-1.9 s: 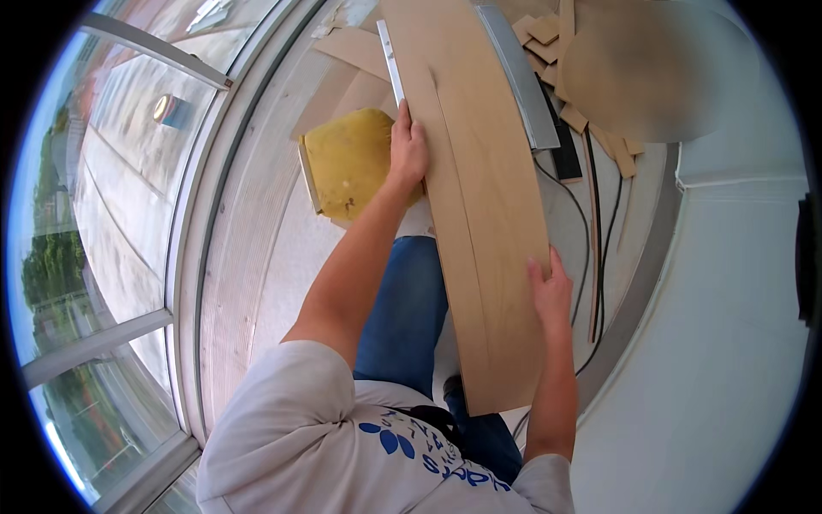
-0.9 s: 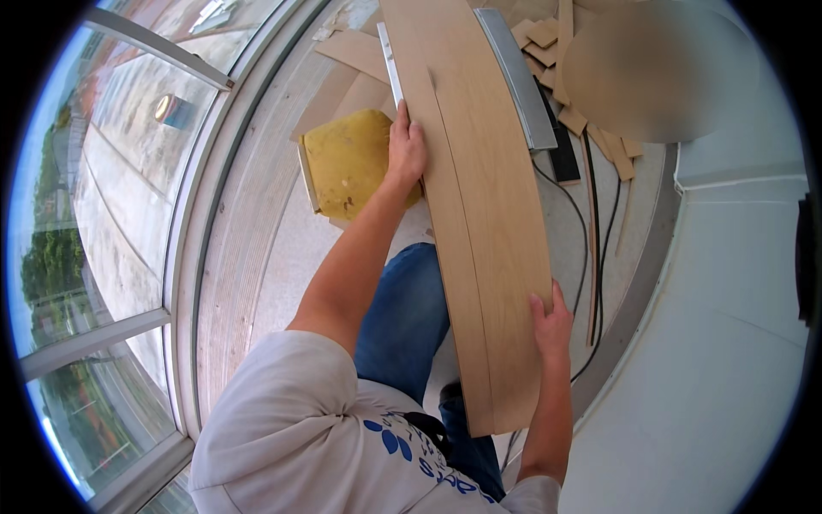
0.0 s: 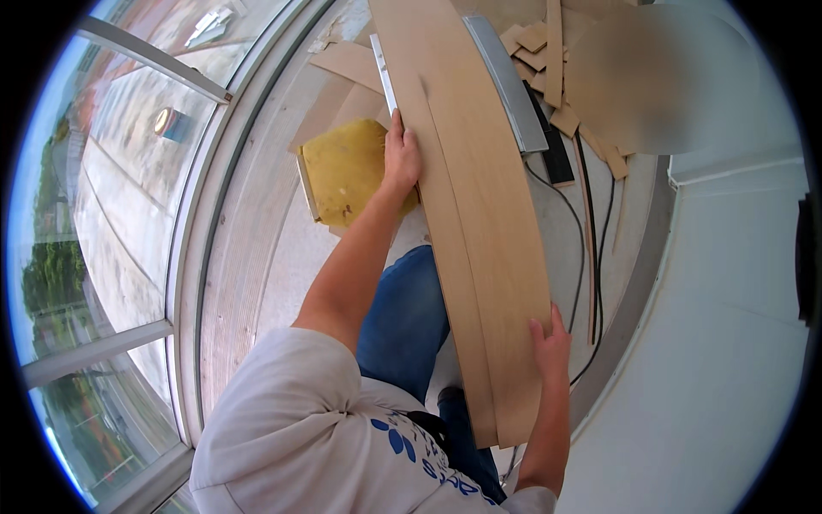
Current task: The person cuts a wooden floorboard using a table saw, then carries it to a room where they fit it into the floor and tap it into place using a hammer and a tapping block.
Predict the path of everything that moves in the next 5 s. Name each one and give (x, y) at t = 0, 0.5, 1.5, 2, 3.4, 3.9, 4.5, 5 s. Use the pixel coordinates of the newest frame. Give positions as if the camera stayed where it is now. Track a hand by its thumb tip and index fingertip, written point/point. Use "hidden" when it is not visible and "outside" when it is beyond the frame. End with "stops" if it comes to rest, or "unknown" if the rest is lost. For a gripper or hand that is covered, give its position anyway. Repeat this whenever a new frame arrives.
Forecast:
wide wooden floorboard: (491, 216) (493, 221) (498, 234) (498, 240) (504, 253) (502, 261) (507, 269) (519, 286)
long narrow wooden strip: (443, 231) (446, 234) (444, 242) (443, 248) (446, 256) (447, 264) (449, 271) (456, 259)
right hand: (533, 319)/(552, 299) (534, 330)/(552, 310) (536, 370)/(554, 347) (539, 385)/(556, 361) (540, 417)/(554, 396) (539, 427)/(552, 410) (539, 443)/(552, 428) (556, 468)/(556, 480)

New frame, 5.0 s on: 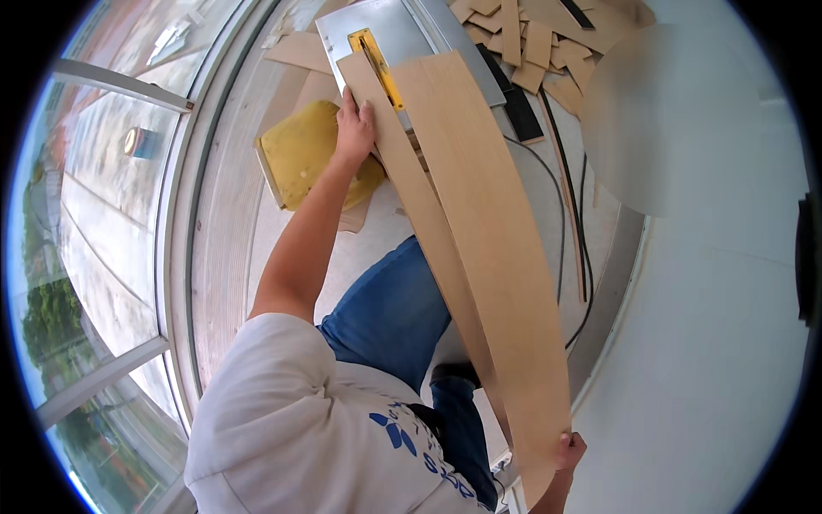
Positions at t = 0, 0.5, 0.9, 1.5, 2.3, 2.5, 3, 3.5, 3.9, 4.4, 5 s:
wide wooden floorboard: (501, 251) (595, 299) (692, 270) outside (381, 41) (350, 53) (221, 139) (230, 155) (255, 156) (262, 149) (266, 144)
long narrow wooden strip: (433, 231) (481, 217) (592, 116) stops
left hand: (368, 103)/(344, 90) (487, 223)/(489, 210) (631, 310)/(635, 252) unknown
right hand: (563, 434)/(566, 446) (569, 479)/(562, 496) (600, 459)/(586, 473) (704, 203)/(695, 204) (362, 83)/(363, 72) (247, 161)/(242, 167) (498, 73)/(502, 67) (512, 46)/(513, 49) (473, 32)/(480, 14) (341, 79)/(328, 68) (340, 73)/(330, 64)

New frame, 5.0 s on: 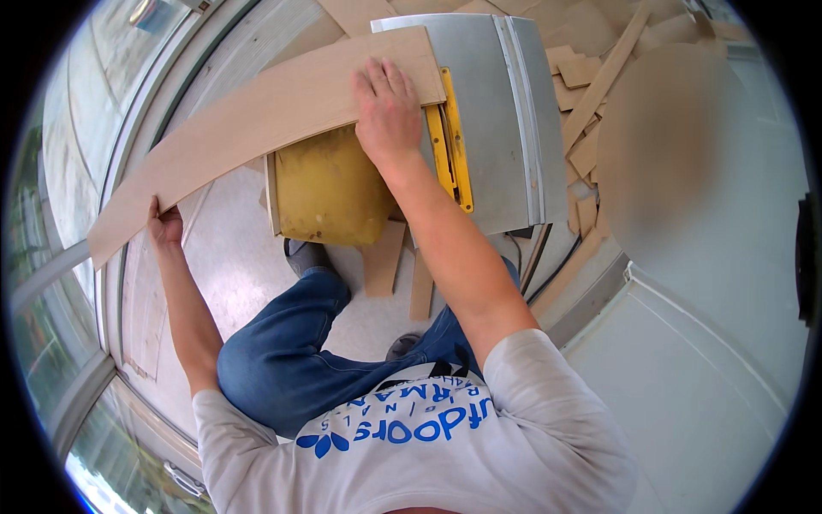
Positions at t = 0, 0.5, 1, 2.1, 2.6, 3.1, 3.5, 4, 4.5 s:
wide wooden floorboard: (250, 118) (253, 122) (253, 123) (257, 124) (257, 127) (255, 121) (256, 122) (259, 126) (257, 134)
right hand: (365, 94)/(360, 73) (366, 97)/(359, 74) (366, 99)/(358, 75) (369, 104)/(360, 80) (369, 109)/(362, 85) (368, 103)/(361, 79) (369, 105)/(362, 81) (368, 110)/(363, 86) (376, 122)/(365, 95)

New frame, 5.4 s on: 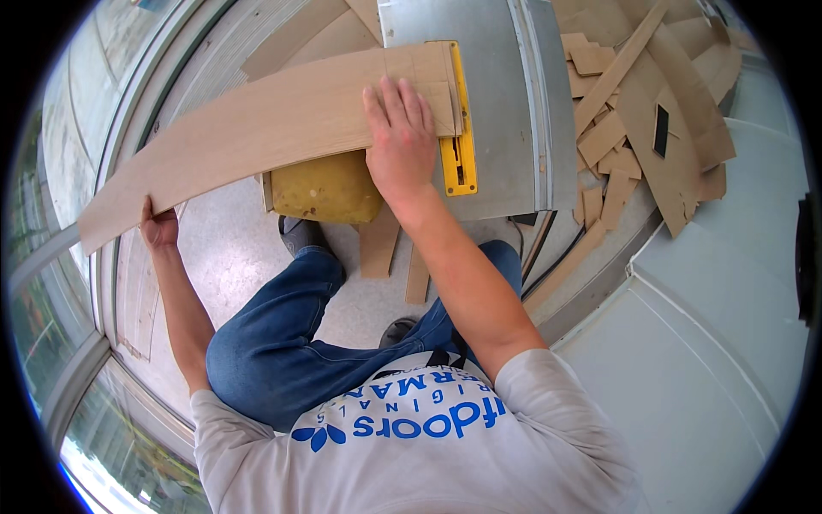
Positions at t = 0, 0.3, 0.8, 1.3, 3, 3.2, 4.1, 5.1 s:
wide wooden floorboard: (257, 128) (259, 135) (262, 148) (262, 164) hidden hidden (611, 79) (590, 74)
left hand: (146, 198)/(149, 187) (148, 203)/(151, 190) (152, 212)/(156, 199) (154, 223)/(158, 210) unknown
right hand: (377, 120)/(373, 93) (383, 132)/(375, 100) (381, 146)/(378, 117) (386, 169)/(378, 137) unknown

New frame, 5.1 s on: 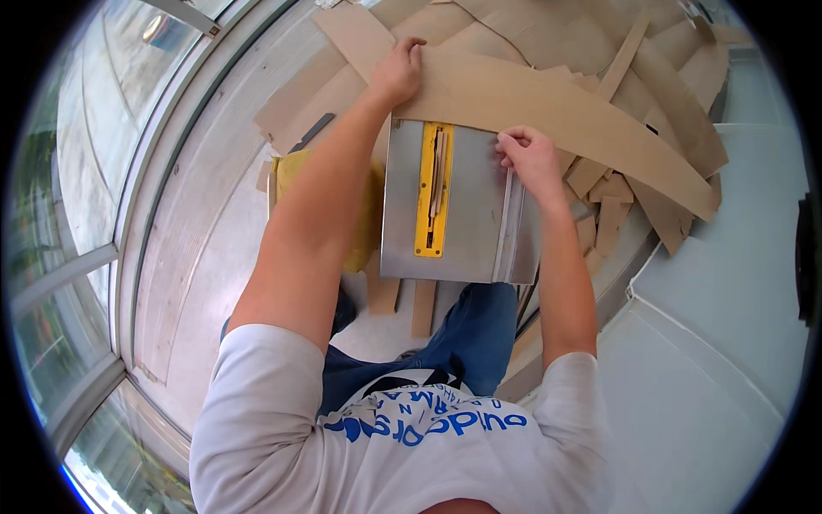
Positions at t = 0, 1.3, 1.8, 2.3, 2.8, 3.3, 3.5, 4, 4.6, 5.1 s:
wide wooden floorboard: (565, 113) (565, 121) (562, 132) (563, 135) (561, 137) (560, 146) (563, 149) (564, 160) (558, 161) (578, 131)
left hand: (416, 47)/(420, 42) (419, 57)/(422, 51) (416, 66)/(410, 57) (417, 71)/(409, 61) (415, 73)/(408, 64) (418, 80)/(410, 72) (416, 84)/(409, 75) (412, 95)/(407, 85) (405, 99)/(401, 90) (400, 60)/(400, 54)
right hand: (505, 138)/(504, 141) (571, 137)/(566, 131) (570, 147)/(567, 141) (572, 150)/(569, 144) (590, 157)/(583, 152) (603, 170)/(599, 164) (603, 172)/(598, 166) (600, 181)/(598, 173) (597, 181)/(595, 174) (593, 144)/(592, 141)

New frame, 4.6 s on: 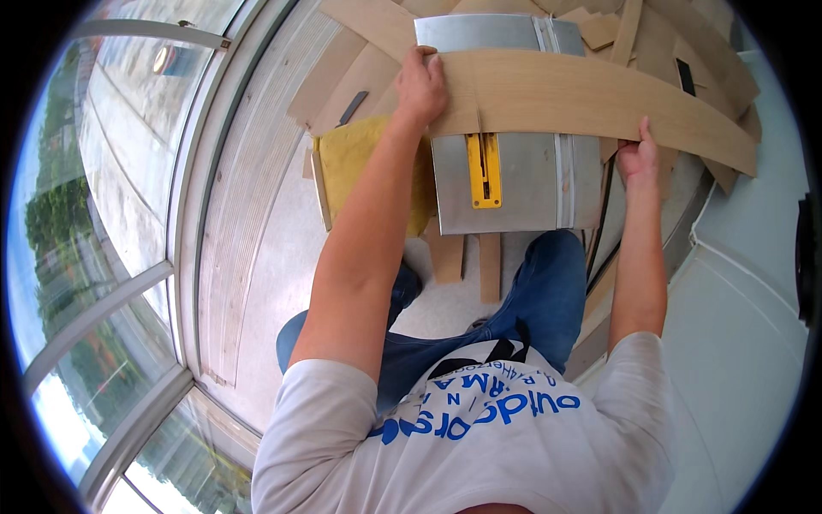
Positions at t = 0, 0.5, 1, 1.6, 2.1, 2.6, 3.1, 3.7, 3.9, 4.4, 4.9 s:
wide wooden floorboard: (604, 99) (616, 68) (573, 45) (571, 50) (574, 58) (580, 72) (583, 78) stops
left hand: (440, 57)/(434, 50) (425, 23)/(423, 18) (405, 31)/(399, 28) (403, 45)/(396, 41) (409, 57)/(402, 52) (414, 71)/(406, 66) (415, 78)/(407, 72) (417, 84)/(408, 78) stops
right hand: (646, 119)/(642, 113) (633, 81)/(632, 79) (620, 60)/(612, 56) (619, 60)/(612, 56) (623, 69)/(615, 65) (627, 81)/(618, 75) stops

